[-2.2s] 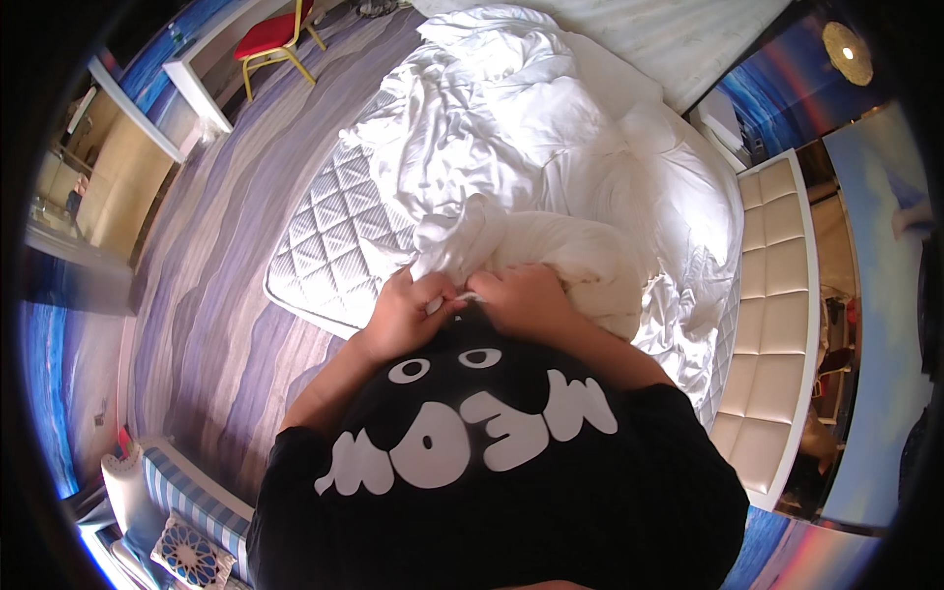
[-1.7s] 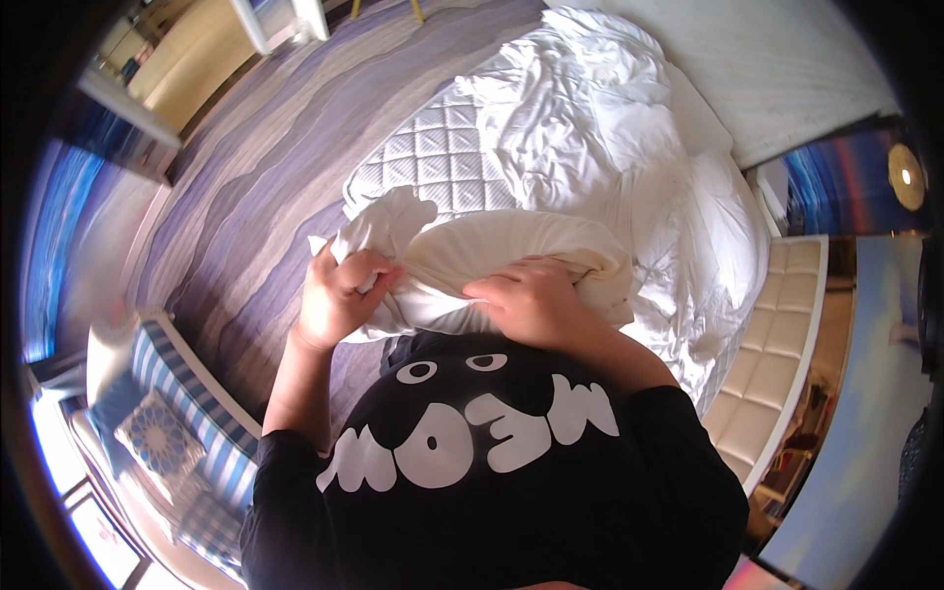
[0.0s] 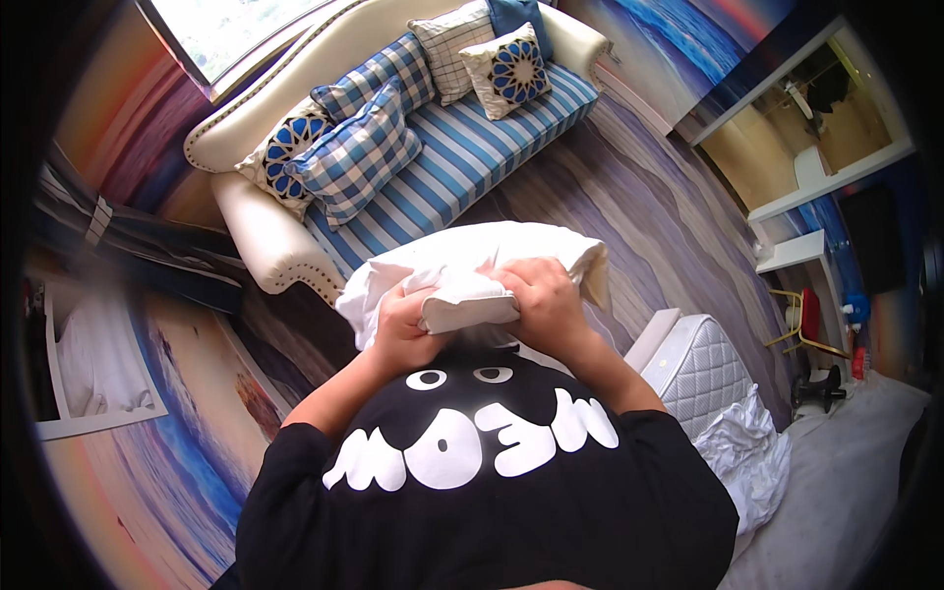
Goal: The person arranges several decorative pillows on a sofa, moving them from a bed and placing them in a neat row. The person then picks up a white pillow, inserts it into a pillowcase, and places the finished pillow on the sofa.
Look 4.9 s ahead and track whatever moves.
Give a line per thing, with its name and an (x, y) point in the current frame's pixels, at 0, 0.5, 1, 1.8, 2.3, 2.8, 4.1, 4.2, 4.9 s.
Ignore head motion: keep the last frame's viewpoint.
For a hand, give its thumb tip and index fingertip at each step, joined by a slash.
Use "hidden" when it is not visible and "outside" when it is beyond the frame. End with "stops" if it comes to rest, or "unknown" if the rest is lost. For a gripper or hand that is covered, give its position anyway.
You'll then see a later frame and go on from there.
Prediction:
white pillow: (479, 265) (412, 104) (404, 37) (343, 108) (496, 59) stops
white pillowcase: (450, 292) (374, 179) (349, 108) (350, 136) (370, 109) (415, 77) (596, 136) (602, 133) (602, 105)
left hand: (451, 322)/(460, 308) (379, 184)/(378, 175) (380, 82)/(373, 75) (351, 118)/(353, 113) (389, 106)/(392, 70) (386, 85)/(386, 78) (578, 102)/(582, 114) (575, 95)/(579, 105) (476, 21)/(484, 36)
right hand: (496, 307)/(492, 279) (409, 187)/(404, 186) (391, 106)/(379, 108) (367, 138)/(366, 148) (391, 107)/(386, 124) (402, 84)/(408, 81) (638, 125)/(637, 124) (649, 127)/(648, 128) (748, 189)/(745, 189)

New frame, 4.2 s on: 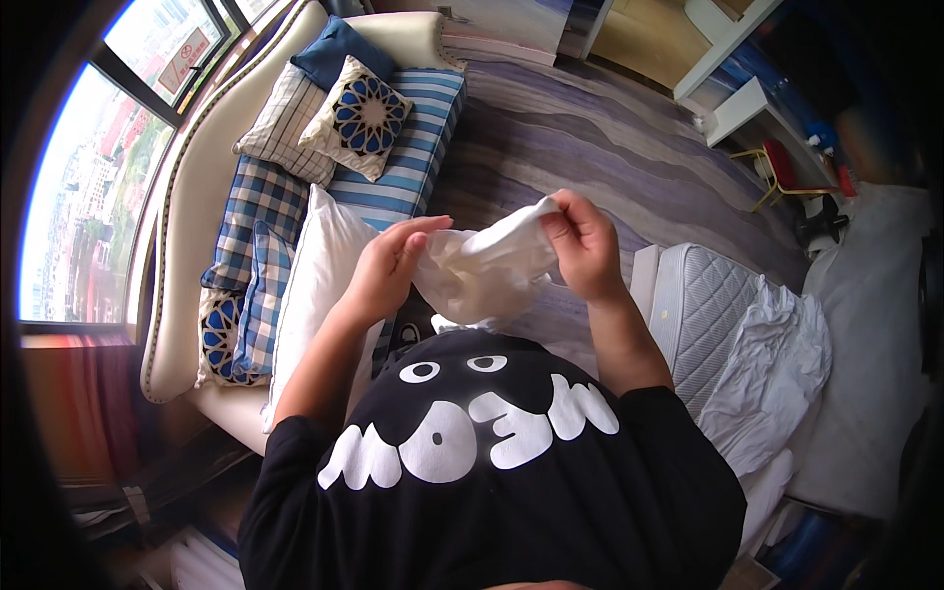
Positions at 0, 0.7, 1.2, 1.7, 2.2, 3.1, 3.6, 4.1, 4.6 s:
white pillowcase: (484, 268) (465, 211) (460, 218) (447, 243) (419, 277) (447, 287) (445, 306) (454, 314) (464, 304)
left hand: (424, 234)/(438, 227) (266, 169)/(288, 177) (321, 174)/(342, 181) (405, 192)/(428, 211) (433, 226)/(437, 231) (426, 269)/(418, 245) (452, 278)/(443, 268) (464, 296)/(466, 282) (461, 294)/(458, 285)
right hand: (540, 218)/(539, 216) (701, 208)/(695, 202) (633, 197)/(630, 195) (486, 209)/(497, 209) (415, 256)/(427, 214) (456, 264)/(473, 268) (434, 258)/(459, 271) (439, 266)/(464, 279) (458, 263)/(480, 275)

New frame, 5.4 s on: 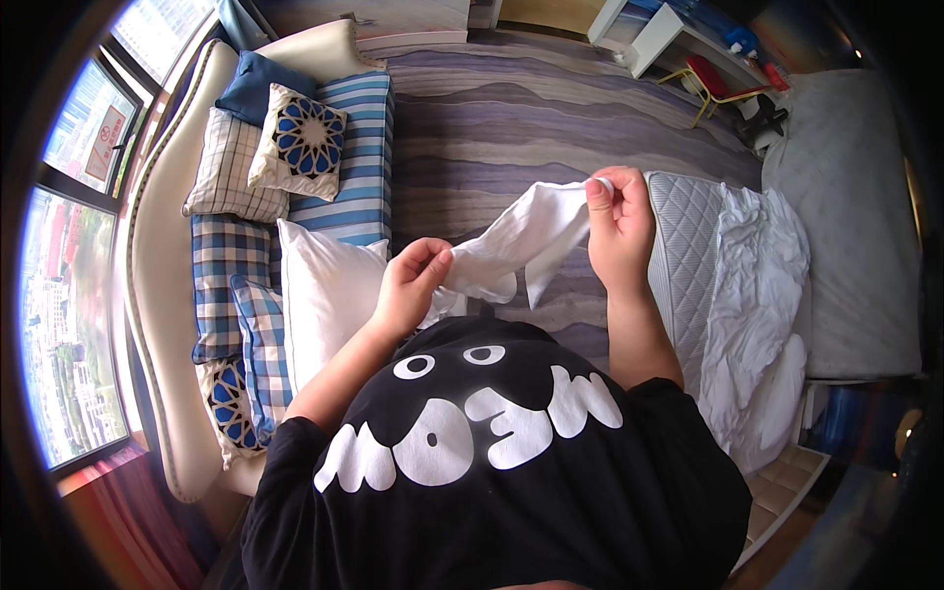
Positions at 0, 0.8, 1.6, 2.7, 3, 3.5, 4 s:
white pillowcase: (516, 240) (487, 282) (487, 282) (537, 261) (526, 252) (450, 302) (473, 287)
left hand: (451, 256)/(453, 258) (470, 276)/(466, 271) (464, 257)/(459, 246) (450, 318)/(437, 300) (447, 288)/(439, 284) (438, 255)/(440, 244) (462, 297)/(458, 287)
right hand: (583, 183)/(588, 185) (479, 244)/(495, 242) (500, 274)/(514, 269) (593, 206)/(603, 203) (575, 208)/(587, 181) (464, 281)/(465, 269) (478, 262)/(476, 256)

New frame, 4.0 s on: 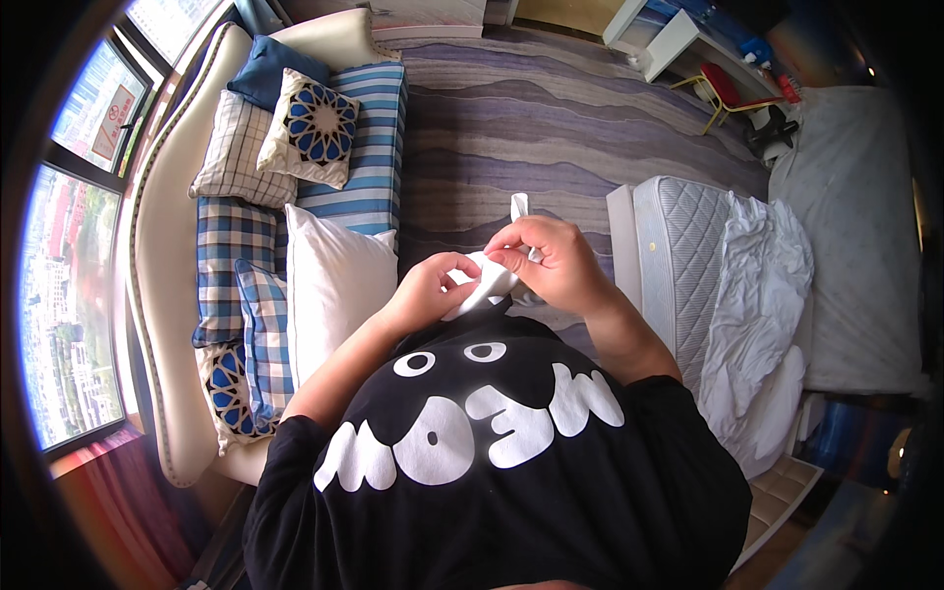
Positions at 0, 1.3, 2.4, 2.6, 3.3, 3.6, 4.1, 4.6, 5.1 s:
white pillowcase: (487, 280) (500, 288) (512, 251) (513, 255) (468, 271) (475, 257) (490, 256) (460, 279) (456, 276)
left hand: (474, 290)/(470, 279) (498, 294)/(501, 275) (436, 251)/(436, 245) (445, 253)/(439, 248) (439, 262)/(447, 234) (411, 256)/(417, 238) (427, 273)/(424, 263) (444, 289)/(431, 248) (413, 264)/(412, 256)
right hand: (496, 254)/(495, 248) (512, 260)/(512, 255) (552, 222)/(555, 211) (558, 217)/(563, 206) (486, 251)/(482, 242) (506, 234)/(503, 224) (523, 237)/(519, 218) (476, 268)/(482, 256) (478, 258)/(484, 244)

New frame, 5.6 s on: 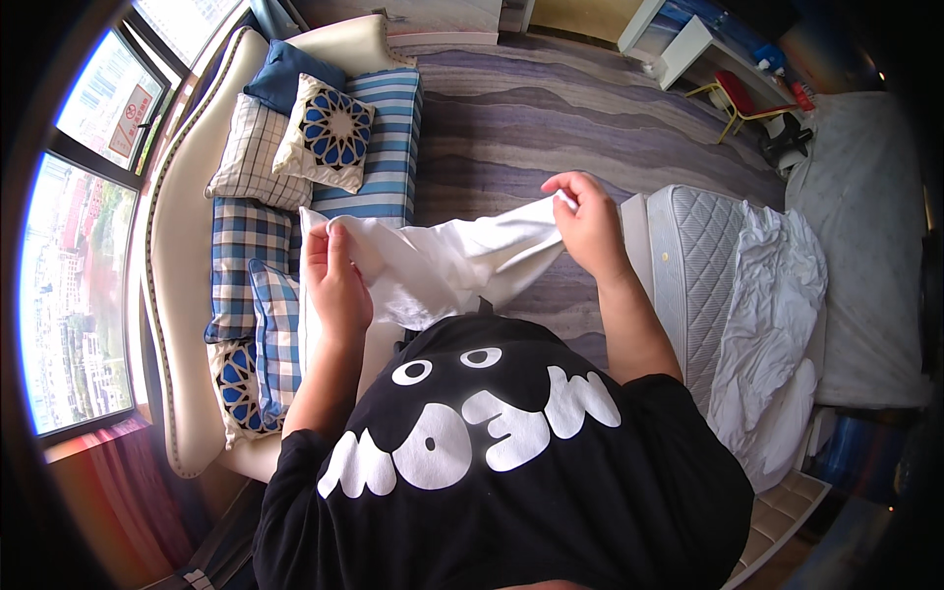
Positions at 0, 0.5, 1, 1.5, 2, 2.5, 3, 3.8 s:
white pillowcase: (450, 263) (448, 281) (444, 284) (441, 271) (436, 279) (429, 272) (437, 237) (447, 264)
left hand: (347, 227)/(356, 229) (433, 238)/(435, 245) (427, 242)/(439, 238) (431, 243)/(427, 234) (412, 227)/(416, 219) (393, 203)/(391, 202) (437, 169)/(434, 165) (433, 227)/(431, 217)
right hand: (554, 205)/(548, 192) (441, 238)/(452, 229) (443, 242)/(447, 233) (442, 236)/(446, 228) (436, 253)/(441, 239) (464, 251)/(491, 249) (444, 267)/(445, 249) (493, 251)/(486, 242)

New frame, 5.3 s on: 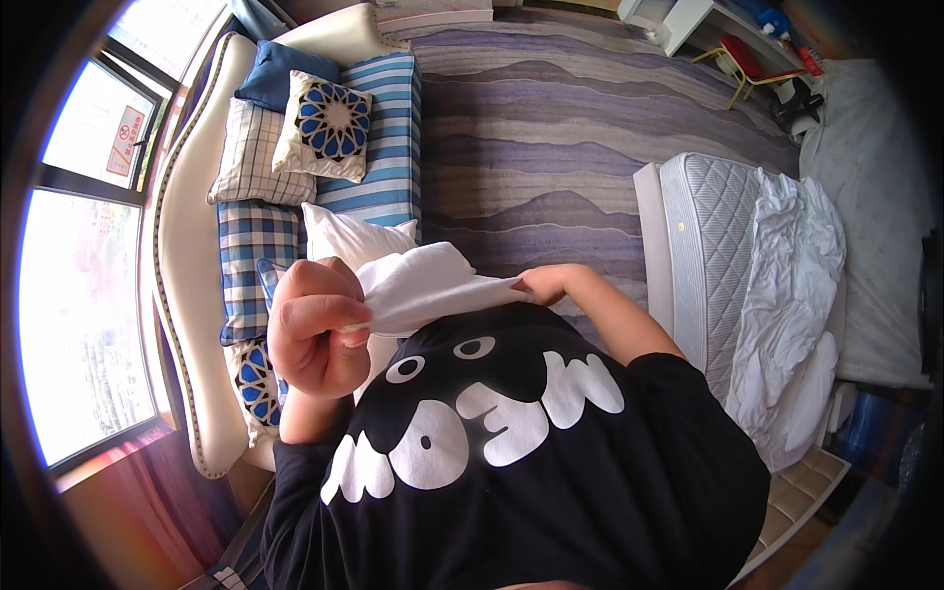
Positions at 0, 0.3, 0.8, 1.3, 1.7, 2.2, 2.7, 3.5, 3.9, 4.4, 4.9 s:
white pillowcase: (428, 288) (413, 266) (446, 217) (480, 253) (510, 259) (505, 248) (504, 262) (466, 256) (456, 209) (488, 217) (488, 181)
left hand: (364, 336)/(360, 300) (265, 254)/(269, 238) (242, 231)/(252, 229) (490, 272)/(479, 188) (508, 253)/(495, 241) (505, 254)/(501, 226) (496, 244)/(496, 229) (318, 193)/(338, 204) (284, 196)/(310, 209) (247, 206)/(274, 224) (389, 207)/(388, 223)
right hand: (533, 302)/(516, 296) (542, 245)/(543, 241) (603, 187)/(607, 193) (505, 251)/(524, 238) (526, 263)/(538, 243) (522, 231)/(533, 223) (514, 235)/(523, 224) (603, 210)/(607, 209) (655, 168)/(652, 165) (675, 152)/(674, 148) (602, 143)/(601, 144)

